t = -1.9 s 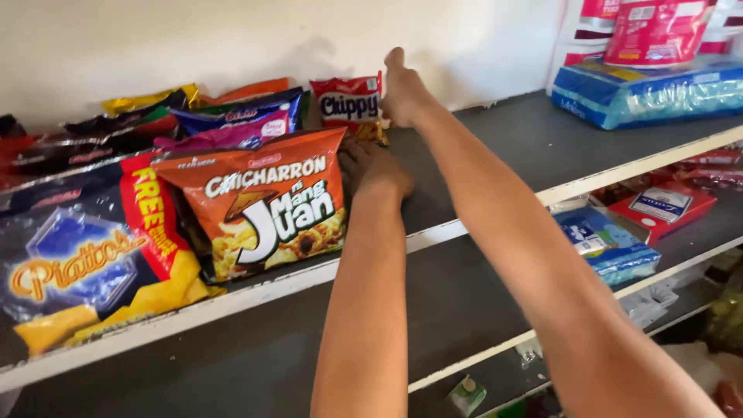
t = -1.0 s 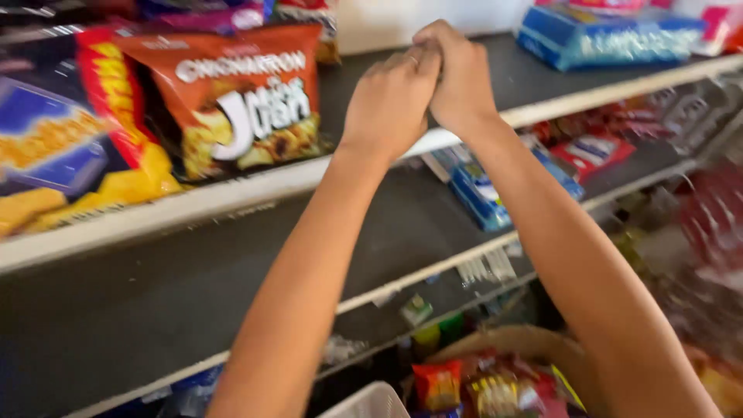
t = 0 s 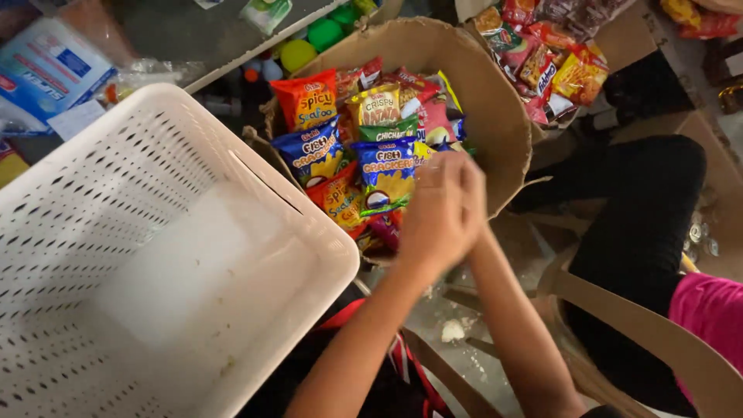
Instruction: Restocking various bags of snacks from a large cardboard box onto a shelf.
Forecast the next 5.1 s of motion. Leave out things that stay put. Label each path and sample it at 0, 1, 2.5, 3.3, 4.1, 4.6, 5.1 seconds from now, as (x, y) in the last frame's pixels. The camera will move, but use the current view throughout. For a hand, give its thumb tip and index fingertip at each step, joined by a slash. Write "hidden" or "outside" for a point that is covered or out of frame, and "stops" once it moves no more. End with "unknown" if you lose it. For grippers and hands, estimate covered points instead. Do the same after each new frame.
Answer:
blue Oishi Fish Crackers bag: (389, 174) outside (3, 277) outside stops
red Oishi Spicy Seafood bag: (340, 200) (340, 200) (340, 200) (340, 200) (375, 144) (66, 248) outside
left hand: (470, 194)/(455, 164) (80, 416)/outside (32, 417)/outside (495, 227)/(474, 143) (404, 180)/(369, 152) unknown
right hand: (436, 176)/(441, 157) (167, 258)/(135, 222) (128, 320)/(115, 310) (416, 180)/(408, 160) (393, 172)/(400, 147) (288, 305)/(251, 149) (16, 381)/outside

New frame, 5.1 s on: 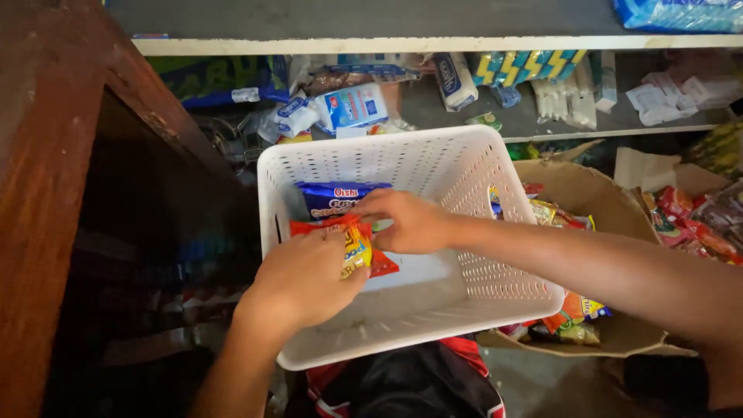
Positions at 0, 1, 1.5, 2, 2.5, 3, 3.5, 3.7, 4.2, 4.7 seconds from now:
red Oishi Spicy Seafood bag: (346, 244) (344, 226) stops
yellow Oishi Potato Fries bag: hidden hidden hidden hidden hidden (572, 303) outside (738, 281) (350, 253) (354, 251)
left hand: (363, 273)/(336, 255) (355, 272)/(346, 255) (358, 273)/(351, 242) (437, 281)/(433, 215) (733, 336)/outside (580, 308)/(564, 278) outside outside/(731, 303) (370, 308)/(345, 280) (369, 287)/(350, 293)
right hand: (376, 249)/(346, 221) (384, 307)/(348, 269) (401, 285)/(377, 252) (436, 271)/(388, 254) (672, 283)/(670, 243) (574, 314)/(591, 312) outside (675, 310)/(686, 277) (384, 262)/(372, 242) (390, 261)/(388, 219)

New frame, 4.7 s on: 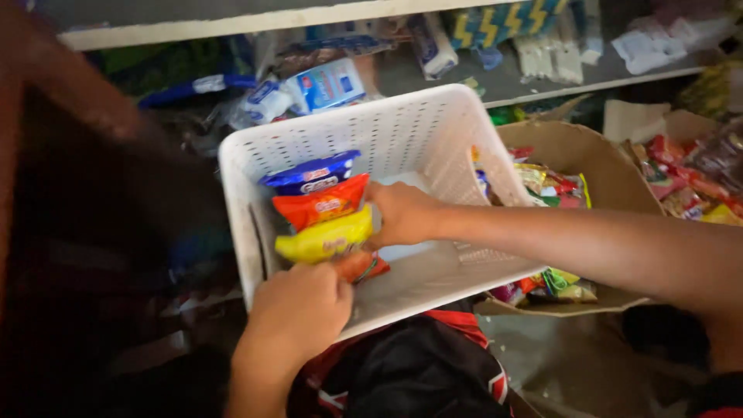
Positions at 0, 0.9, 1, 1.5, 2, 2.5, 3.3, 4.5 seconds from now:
red Oishi Spicy Seafood bag: hidden (512, 247) (504, 253) (513, 251) outside (361, 235) (344, 263) (321, 273)
green Mang Juan Chicharron bag: (540, 202) (540, 202) (540, 202) (540, 202) (540, 202) (540, 202) hidden (553, 193)
left hand: (346, 281)/(329, 289) (562, 268)/(553, 257) (540, 267)/(533, 261) (544, 260)/(525, 236) (721, 300)/outside (344, 277)/(308, 253) (338, 275)/(307, 272) (596, 215)/(571, 177)
right hand: (369, 248)/(361, 203) (541, 264)/(543, 249) (526, 269)/(530, 259) (537, 254)/(533, 263) (732, 218)/(726, 189) (404, 233)/(390, 222) (402, 280)/(375, 267) (555, 215)/(567, 200)

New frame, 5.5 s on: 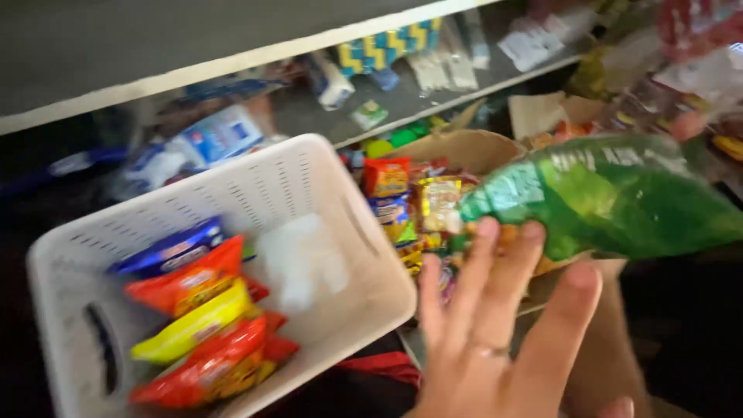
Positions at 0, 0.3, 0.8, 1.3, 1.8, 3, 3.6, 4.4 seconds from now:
green Mang Juan Chicharron bag: (604, 200) (268, 213) (255, 232) (265, 221) stops
blue Oishi Fish Crackers bag: (494, 261) (494, 261) (494, 261) (494, 261) hidden (521, 265) (334, 241) (296, 266)
left hand: (609, 389)/(567, 264) (192, 333)/(104, 222) (212, 325)/(219, 274) (231, 309)/(233, 248) (517, 296)/(501, 224) (521, 279)/(496, 235) outside/(204, 311) (260, 339)/(240, 288)
right hand: (554, 207)/(640, 109) (288, 246)/(288, 161) (277, 227)/(268, 207) (289, 278)/(256, 254) (465, 256)/(476, 198) (540, 268)/(554, 258) (320, 294)/(295, 255) (286, 266)/(262, 252)

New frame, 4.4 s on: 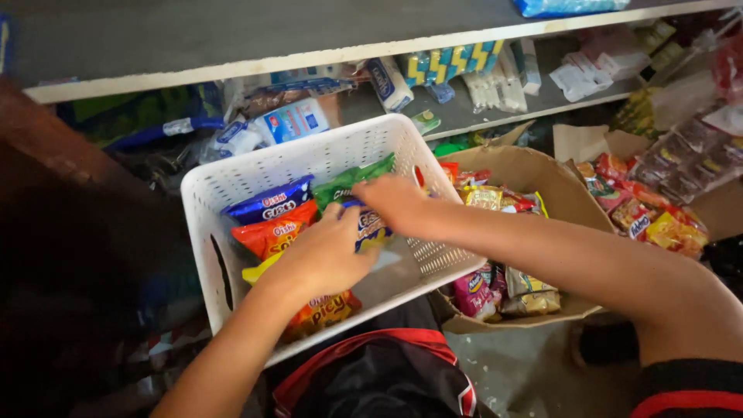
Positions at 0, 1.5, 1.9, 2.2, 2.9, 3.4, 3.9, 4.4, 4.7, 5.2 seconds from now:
blue Oishi Fish Crackers bag: (366, 223) (337, 192) stops
blue Oishi Fish Crackers bag: hidden (462, 202) (522, 202) (627, 169) (383, 251) (376, 229) (368, 229) (351, 229) stops
left hand: (373, 253)/(352, 213) (499, 225)/(448, 198) (546, 229)/(511, 190) (657, 261)/(617, 156) (368, 236)/(355, 217) (354, 272)/(337, 261) (373, 261)/(371, 210) (592, 259)/(571, 182) (505, 269)/(485, 250) (497, 279)/(484, 255)
right hand: (380, 209)/(361, 194) (468, 218)/(476, 205) (514, 228)/(532, 222) (666, 190)/(669, 154) (399, 211)/(385, 189) (396, 227)/(382, 211) (389, 213)/(380, 187) (547, 203)/(553, 169) (486, 259)/(490, 249) (483, 279)/(479, 265)

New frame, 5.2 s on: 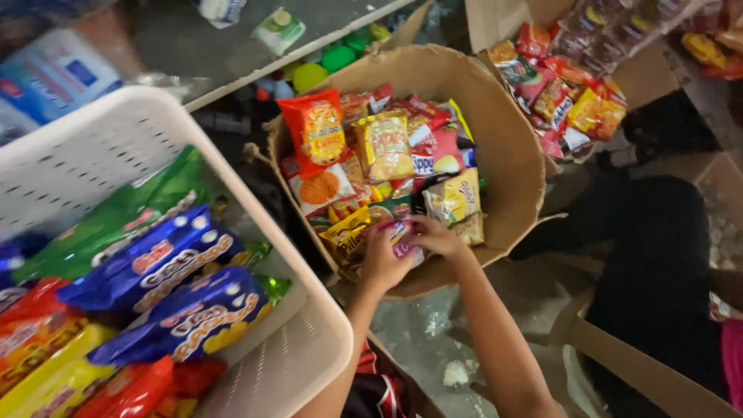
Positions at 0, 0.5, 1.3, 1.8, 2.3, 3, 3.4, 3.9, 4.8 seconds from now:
magenta Magic snack bag: (402, 238) (486, 179) (245, 300) (228, 304) (224, 320) stops
yellow Oishi Pillows bag: (347, 236) (347, 236) (347, 236) (347, 236) (347, 236) (364, 224) (438, 182) hidden outside
left hand: (414, 251)/(397, 225) outside/(533, 394) outside/(128, 409) outside/(96, 385) (479, 307)/(415, 179) (369, 214)/(335, 213) (457, 216)/(410, 177) unknown
right hand: (406, 242)/(400, 224) (497, 233)/(571, 169) (176, 370)/(166, 360) (170, 369)/(174, 354) (406, 191)/(412, 183) (375, 230)/(378, 217) (446, 193)/(458, 176) unknown

